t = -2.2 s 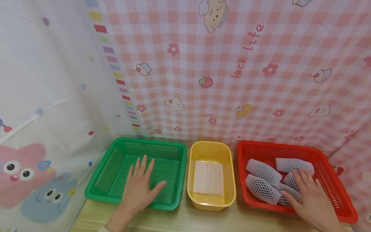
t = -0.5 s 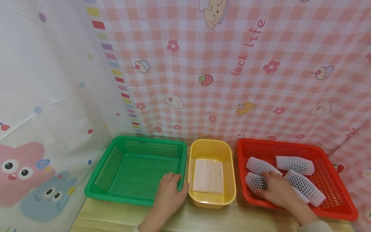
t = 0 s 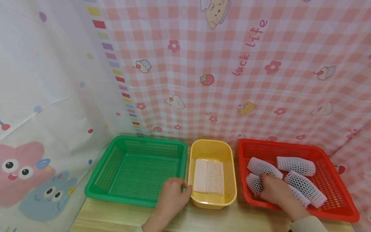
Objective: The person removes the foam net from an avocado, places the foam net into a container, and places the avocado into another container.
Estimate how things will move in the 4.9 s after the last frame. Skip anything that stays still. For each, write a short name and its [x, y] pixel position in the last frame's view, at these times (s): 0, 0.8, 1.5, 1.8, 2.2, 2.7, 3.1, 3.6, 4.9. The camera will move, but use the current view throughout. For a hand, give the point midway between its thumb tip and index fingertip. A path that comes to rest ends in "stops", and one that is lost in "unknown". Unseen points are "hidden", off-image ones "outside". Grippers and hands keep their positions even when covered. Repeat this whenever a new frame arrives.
dark green avocado: [257, 184] [256, 182] [264, 175] [266, 178] [266, 186] [265, 195] [259, 203] [250, 214] [222, 229]
white foam net: [255, 183] [254, 181] [262, 174] [264, 177] [264, 185] [262, 194] [257, 202] [248, 214] [220, 229]
left hand: [188, 185] [187, 188] [186, 188] [187, 189] [187, 189] [188, 187] [188, 188] [188, 188] [199, 217]
right hand: [253, 183] [252, 182] [259, 173] [258, 175] [258, 182] [255, 189] [251, 197] [243, 208] [216, 223]

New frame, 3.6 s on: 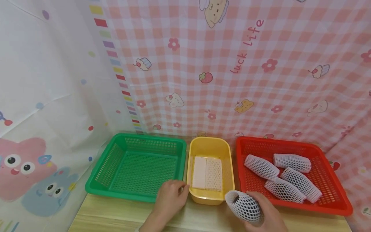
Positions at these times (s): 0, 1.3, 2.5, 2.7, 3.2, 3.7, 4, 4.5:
dark green avocado: [247, 208] [221, 223] [219, 223] [219, 223] [218, 223] [216, 222] [214, 222] [210, 223]
white foam net: [245, 207] [219, 222] stops
left hand: [187, 184] [198, 212] [200, 215] [201, 215] [204, 214] [207, 216] stops
right hand: [241, 203] [214, 218] [218, 217] [220, 217] [221, 218] [224, 219] stops

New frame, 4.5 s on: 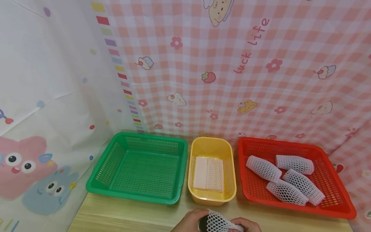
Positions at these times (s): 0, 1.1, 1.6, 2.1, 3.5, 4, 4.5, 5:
dark green avocado: [211, 224] [207, 222] [203, 222] [196, 217] [164, 172] [164, 175] [164, 178] [166, 181]
white foam net: [221, 223] [226, 222] [235, 220] [244, 217] [221, 167] [213, 163] [203, 174] [203, 174]
left hand: [210, 218] [206, 217] [202, 218] [195, 212] [166, 170] [165, 172] [165, 176] [166, 179]

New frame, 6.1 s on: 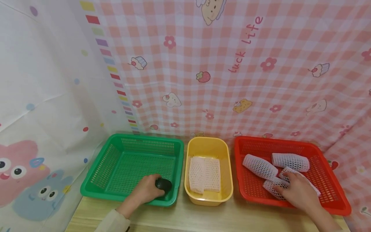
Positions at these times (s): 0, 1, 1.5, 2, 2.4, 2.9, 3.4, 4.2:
dark green avocado: [279, 189] [278, 186] [277, 184] [283, 182] [288, 180] [290, 180] [283, 184] [261, 201]
white foam net: [276, 188] [275, 185] [274, 183] [280, 181] [284, 179] [287, 177] [279, 181] [258, 198]
left hand: [163, 182] [162, 180] [160, 176] [157, 174] [156, 173] [153, 171] [155, 172] [167, 182]

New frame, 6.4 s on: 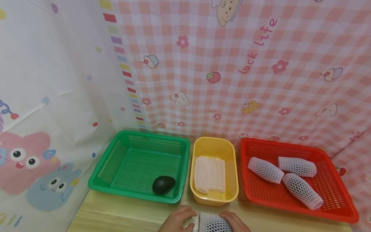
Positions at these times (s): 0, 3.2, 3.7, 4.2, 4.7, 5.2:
dark green avocado: [215, 226] [201, 224] [198, 223] [190, 216] [172, 192] [159, 177]
white foam net: [213, 224] [220, 226] [225, 224] [229, 220] [234, 216] [234, 204]
left hand: [195, 214] [202, 220] [200, 216] [190, 211] [173, 189] [161, 175]
right hand: [215, 221] [227, 225] [233, 224] unknown

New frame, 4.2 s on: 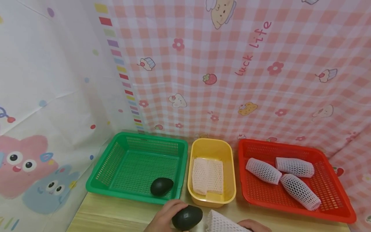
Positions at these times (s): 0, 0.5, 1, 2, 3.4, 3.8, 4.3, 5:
dark green avocado: [187, 218] [169, 194] [157, 179] [147, 172] [147, 176] [147, 178] [147, 181] [145, 182]
white foam net: [227, 221] [232, 217] [232, 205] [227, 169] [218, 175] stops
left hand: [188, 213] [170, 191] [159, 177] [149, 168] [148, 173] [148, 175] [146, 177] [145, 177]

